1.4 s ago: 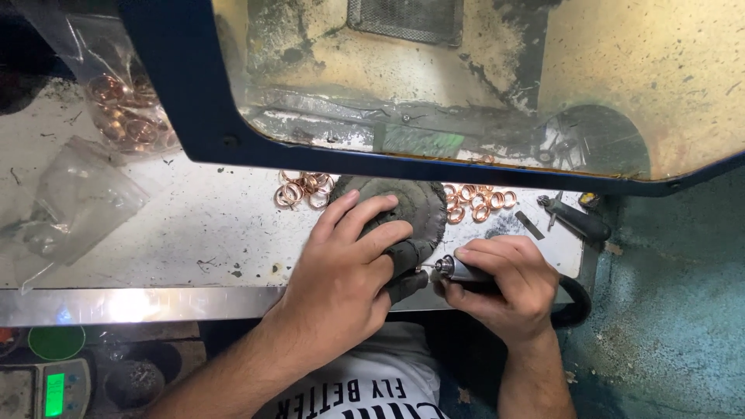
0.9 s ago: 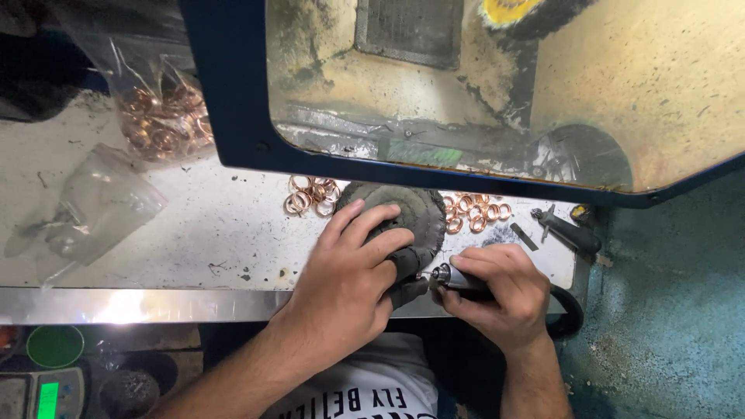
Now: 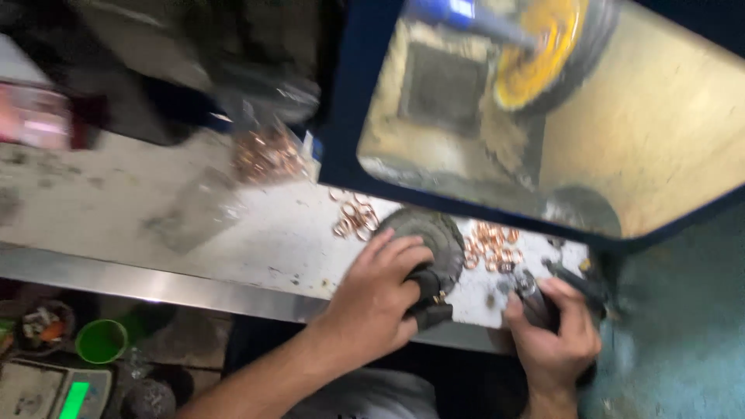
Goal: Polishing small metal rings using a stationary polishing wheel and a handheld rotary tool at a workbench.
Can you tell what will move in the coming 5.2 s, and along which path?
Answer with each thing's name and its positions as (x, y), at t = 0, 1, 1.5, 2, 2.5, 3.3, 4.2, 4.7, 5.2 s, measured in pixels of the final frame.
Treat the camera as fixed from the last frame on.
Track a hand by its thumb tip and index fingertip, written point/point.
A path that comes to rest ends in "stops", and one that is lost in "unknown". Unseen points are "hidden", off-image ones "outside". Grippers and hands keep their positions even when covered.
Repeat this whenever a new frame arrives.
handheld rotary tool: (534, 301) (539, 304) (533, 297) (535, 307) (523, 300) (531, 305) (564, 311) (546, 293) (555, 303)
left hand: (436, 317)/(419, 294) (326, 263)/(320, 232) (329, 264)/(320, 236) (329, 254)/(312, 207) (390, 191)/(367, 127) (369, 228)/(375, 201) (432, 361)/(426, 340) unknown
right hand: (515, 293)/(543, 287) (517, 293)/(544, 286) (508, 295)/(537, 279) (513, 293)/(542, 286) (500, 297)/(527, 274) (507, 302)/(536, 293) (547, 297)/(571, 293) (527, 300)/(562, 278) (530, 306)/(565, 287)

